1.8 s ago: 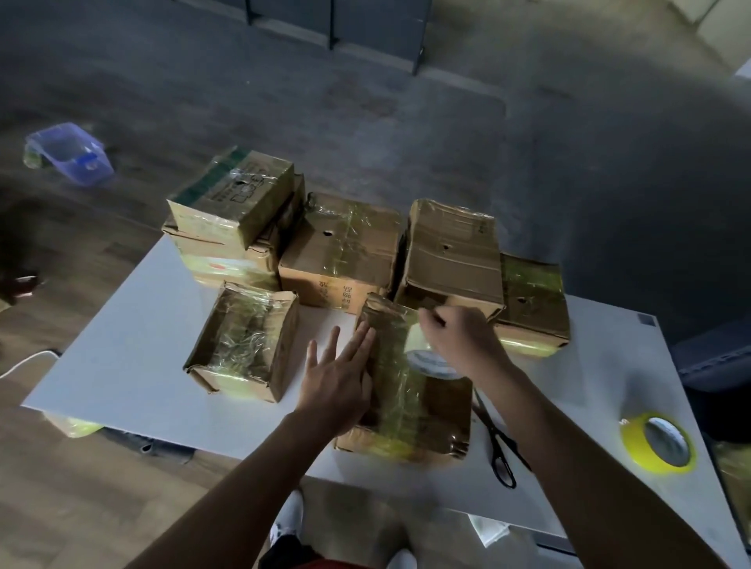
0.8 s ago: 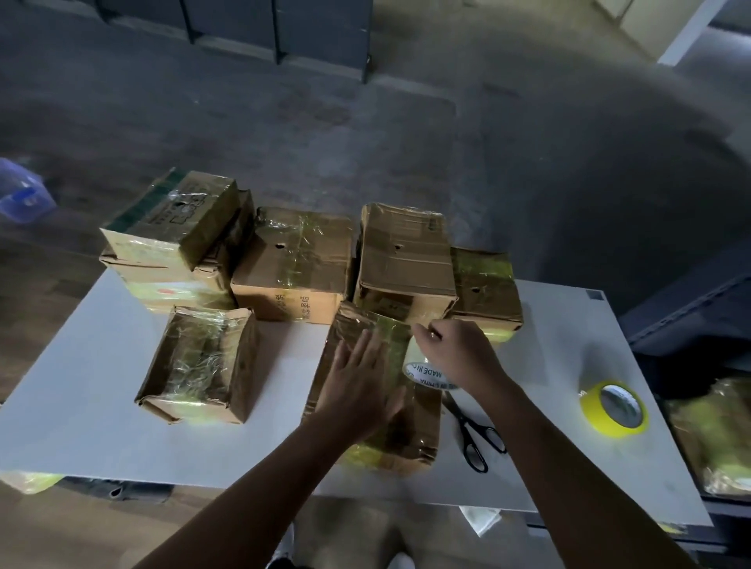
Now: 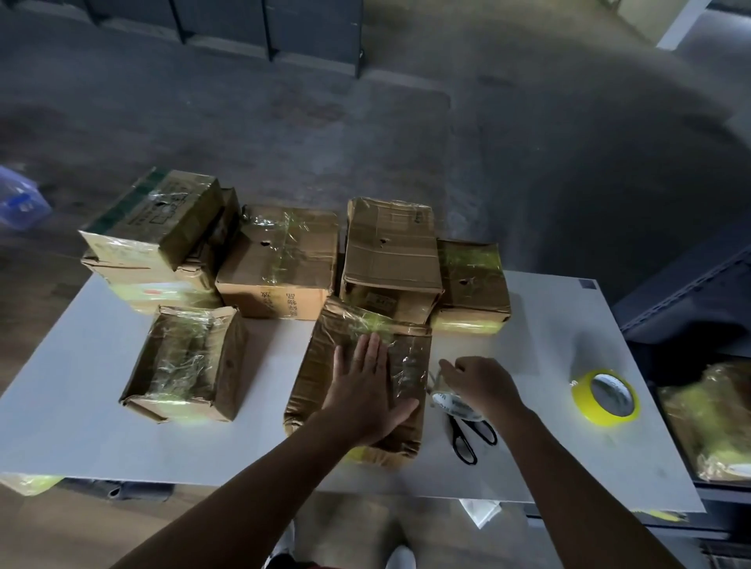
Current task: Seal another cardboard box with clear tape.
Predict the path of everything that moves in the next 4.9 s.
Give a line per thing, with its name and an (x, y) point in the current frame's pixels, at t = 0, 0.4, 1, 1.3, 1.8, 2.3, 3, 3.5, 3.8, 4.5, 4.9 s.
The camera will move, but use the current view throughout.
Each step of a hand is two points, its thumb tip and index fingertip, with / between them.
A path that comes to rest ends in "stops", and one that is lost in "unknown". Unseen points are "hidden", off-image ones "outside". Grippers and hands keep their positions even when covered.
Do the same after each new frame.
large creased cardboard box: (360, 381) (354, 377) (307, 372) (295, 377) (299, 374) (330, 381) (312, 380) (317, 379) (316, 379) (313, 372) (307, 366)
clear tape roll: (454, 399) (442, 397) (365, 336) (373, 355) (385, 365) (396, 359) (370, 349) (396, 387) (399, 391) (387, 403) (380, 414)
left hand: (414, 393)/(384, 337) (422, 411)/(395, 357) (315, 351)/(334, 304) (313, 354)/(332, 315) (335, 359)/(343, 308) (303, 365)/(318, 320) (328, 375)/(307, 320) (335, 377)/(313, 322) (382, 381)/(326, 322) (376, 386)/(328, 318) (361, 387)/(349, 332)
right hand: (443, 360)/(460, 387) (431, 357)/(445, 385) (365, 301)/(389, 334) (369, 313)/(388, 346) (380, 321)/(395, 351) (385, 320)/(409, 345) (369, 314)/(392, 340) (384, 350)/(401, 373) (385, 351)/(398, 374) (387, 373)/(392, 381) (390, 380)/(395, 401)

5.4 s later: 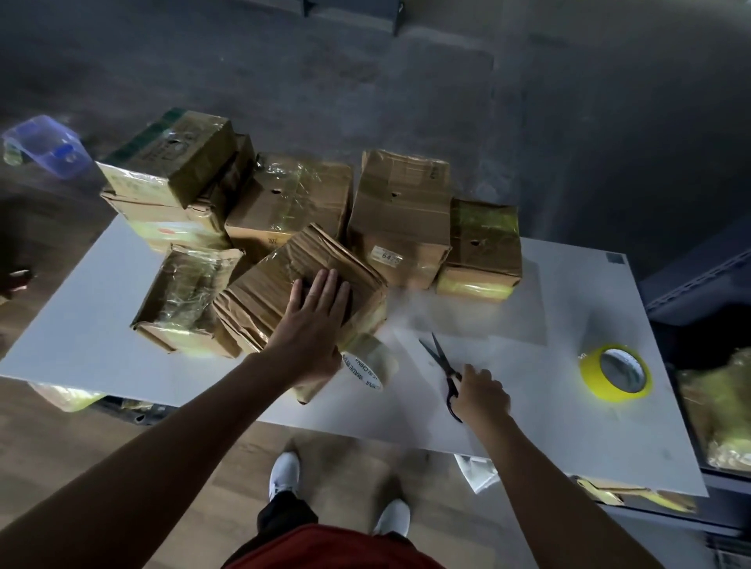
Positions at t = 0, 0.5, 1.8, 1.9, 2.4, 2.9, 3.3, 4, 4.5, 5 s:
clear tape roll: (368, 363) (368, 363) (355, 372) (353, 371) (352, 372) (351, 373) (353, 377) (353, 388) (388, 391) (396, 385)
black-handled scissors: (449, 373) (428, 376) (387, 334) (388, 333) (401, 334) (370, 335) (372, 333) (376, 330) (444, 359) (417, 349)
left hand: (344, 344)/(346, 278) (326, 348)/(340, 277) (358, 364)/(350, 366) (357, 363)/(347, 365) (356, 367)/(346, 364) (358, 368)/(347, 367) (360, 369)/(347, 370) (360, 383)/(328, 363) (380, 375)/(378, 374) (371, 373)/(386, 365)
right hand: (455, 386)/(467, 372) (439, 396)/(443, 388) (424, 351)/(412, 330) (425, 350)/(414, 329) (418, 350)/(408, 330) (390, 345)/(381, 329) (393, 342)/(385, 326) (404, 345)/(396, 327) (444, 379)/(457, 360) (432, 366)/(434, 357)

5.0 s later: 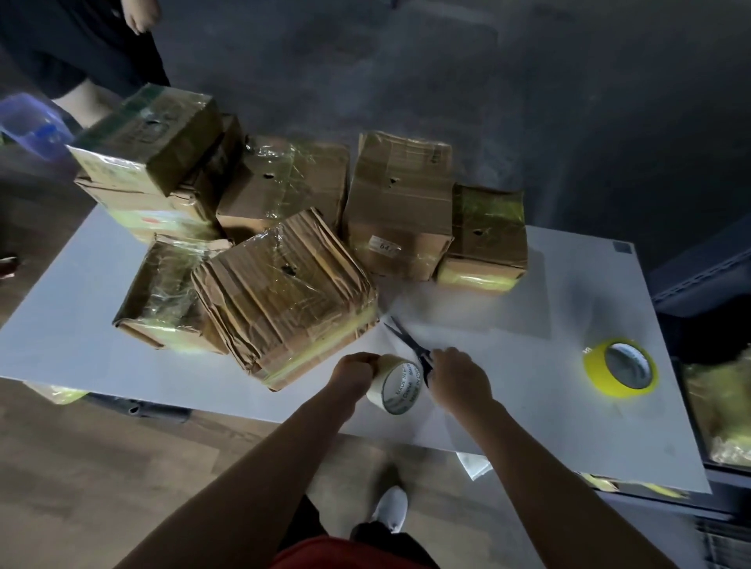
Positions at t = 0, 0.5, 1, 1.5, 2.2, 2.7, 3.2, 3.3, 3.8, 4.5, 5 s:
large creased cardboard box: (286, 298) (286, 298) (285, 291) (278, 298) (321, 310) (322, 308) (317, 309) (320, 308) (333, 290) (353, 212) (437, 185)
black-handled scissors: (417, 348) (409, 339) (437, 364) stops
left hand: (368, 371)/(385, 362) (367, 359)/(365, 350) (328, 319)/(331, 308) (327, 295)/(332, 284) (307, 277)/(288, 271) (293, 266)/(296, 286) (258, 291)/(284, 300) (255, 290)/(283, 298) (262, 262)/(300, 271) (265, 186)/(314, 200) (362, 161)/(367, 158)
right hand: (432, 363)/(434, 354) (413, 358)/(422, 363) (379, 303)/(398, 318) (335, 305)/(339, 327) (331, 274)/(359, 295) (356, 271)/(365, 295) (338, 255)/(381, 251) (353, 255)/(392, 253) (403, 242)/(393, 269) (434, 189)/(414, 212) (524, 186)/(498, 216)

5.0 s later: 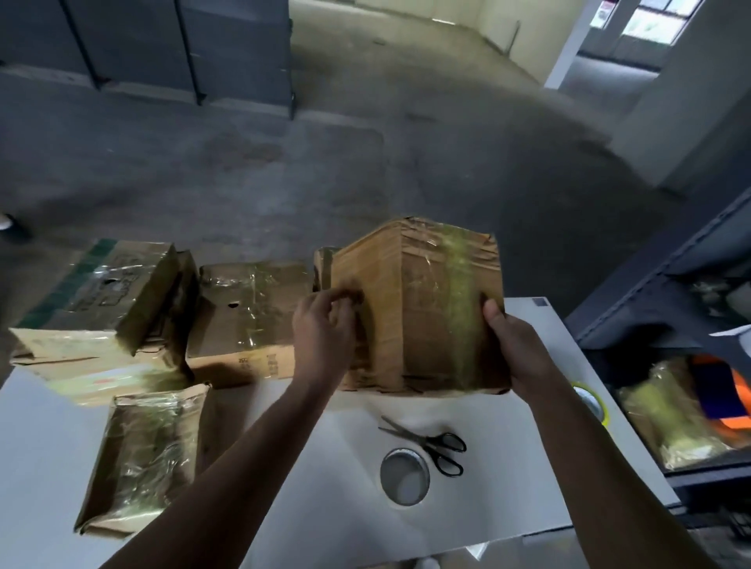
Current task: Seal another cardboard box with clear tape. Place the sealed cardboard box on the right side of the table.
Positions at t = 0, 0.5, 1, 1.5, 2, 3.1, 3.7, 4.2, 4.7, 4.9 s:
large creased cardboard box: (418, 307) (572, 274) (544, 320) (543, 346) stops
small dented cardboard box: (146, 460) (146, 460) (146, 460) (146, 460) (146, 460) (294, 363) (506, 271) (542, 285) (548, 294) (548, 294)
left hand: (348, 297)/(348, 290) (521, 280)/(518, 272) (531, 326)/(535, 305) (441, 300)/(450, 297) (216, 375)/(211, 358) (278, 343)/(259, 367) (505, 283)/(502, 275) (547, 282)/(525, 269) (440, 308)/(448, 299) (429, 317)/(436, 316)
right hand: (486, 298)/(465, 318) (604, 272)/(612, 280) (564, 322)/(570, 301) (447, 291)/(443, 278) (251, 361)/(241, 354) (305, 349)/(310, 325) (535, 264)/(536, 262) (576, 271)/(575, 259) (460, 320)/(480, 315) (447, 325)/(473, 328)

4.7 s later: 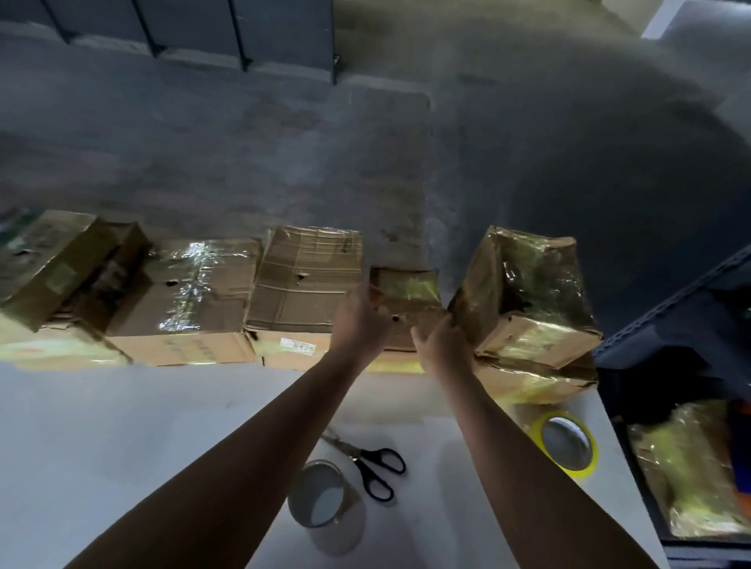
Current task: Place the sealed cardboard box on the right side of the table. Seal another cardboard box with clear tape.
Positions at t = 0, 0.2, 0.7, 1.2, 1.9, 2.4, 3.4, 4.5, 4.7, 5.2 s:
clear tape roll: (317, 494) (317, 494) (317, 494) (317, 494) (317, 494) (317, 494) (317, 494) (317, 494) (322, 492) (333, 428)
small cardboard box with yellowish tape: (402, 318) (406, 316) (413, 303) (370, 264) (218, 289) (212, 286) (208, 331) (223, 431) (229, 429) (240, 426)
left hand: (375, 309)/(387, 298) (360, 318)/(370, 318) (406, 329)/(408, 332) (361, 277)/(336, 281) (174, 308)/(214, 299) (169, 297)/(187, 298) (144, 317)/(165, 323) (204, 437)/(185, 418) (212, 432)/(192, 420) (227, 434)/(205, 414)
right hand: (417, 322)/(448, 317) (406, 326)/(446, 330) (420, 345)/(453, 330) (362, 318)/(369, 318) (197, 280)/(281, 263) (199, 270)/(226, 268) (192, 324)/(253, 316) (308, 435)/(314, 441) (333, 466)/(341, 448) (357, 412)/(362, 413)

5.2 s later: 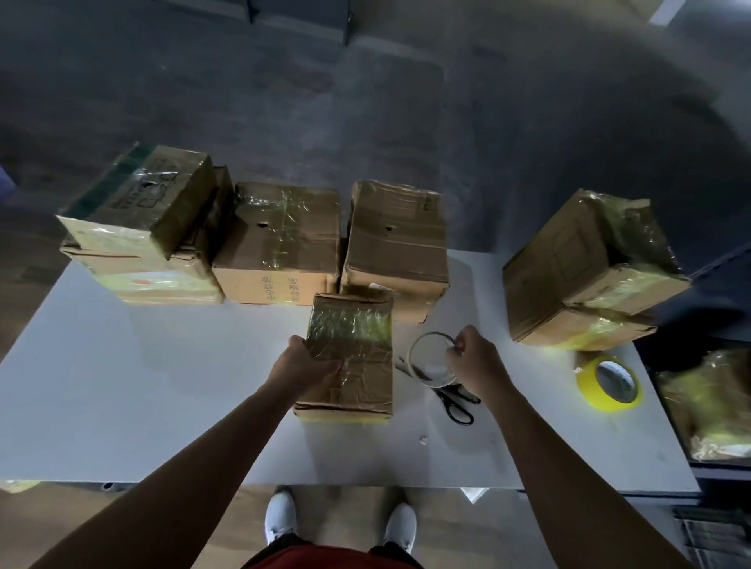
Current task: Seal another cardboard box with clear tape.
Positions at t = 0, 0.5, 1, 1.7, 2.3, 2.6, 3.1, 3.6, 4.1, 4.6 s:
clear tape roll: (433, 359) (383, 327) (365, 320) (366, 317) (354, 313) (359, 312) (363, 314) (379, 323) (383, 339) (362, 300)
left hand: (339, 362)/(309, 348) (352, 321)/(365, 338) (346, 313)/(349, 328) (343, 306)/(351, 317) (365, 308)/(356, 316) (361, 307)/(357, 310) (353, 312)/(361, 314) (356, 293)/(367, 280) (353, 313)/(359, 307) (336, 288)/(341, 298)
right hand: (451, 347)/(457, 347) (401, 335)/(408, 314) (385, 332)/(390, 306) (381, 336)/(378, 291) (360, 332)/(353, 279) (365, 325)/(363, 279) (364, 327)/(360, 283) (378, 285)/(369, 285) (366, 298)/(366, 307) (375, 295)/(372, 297)

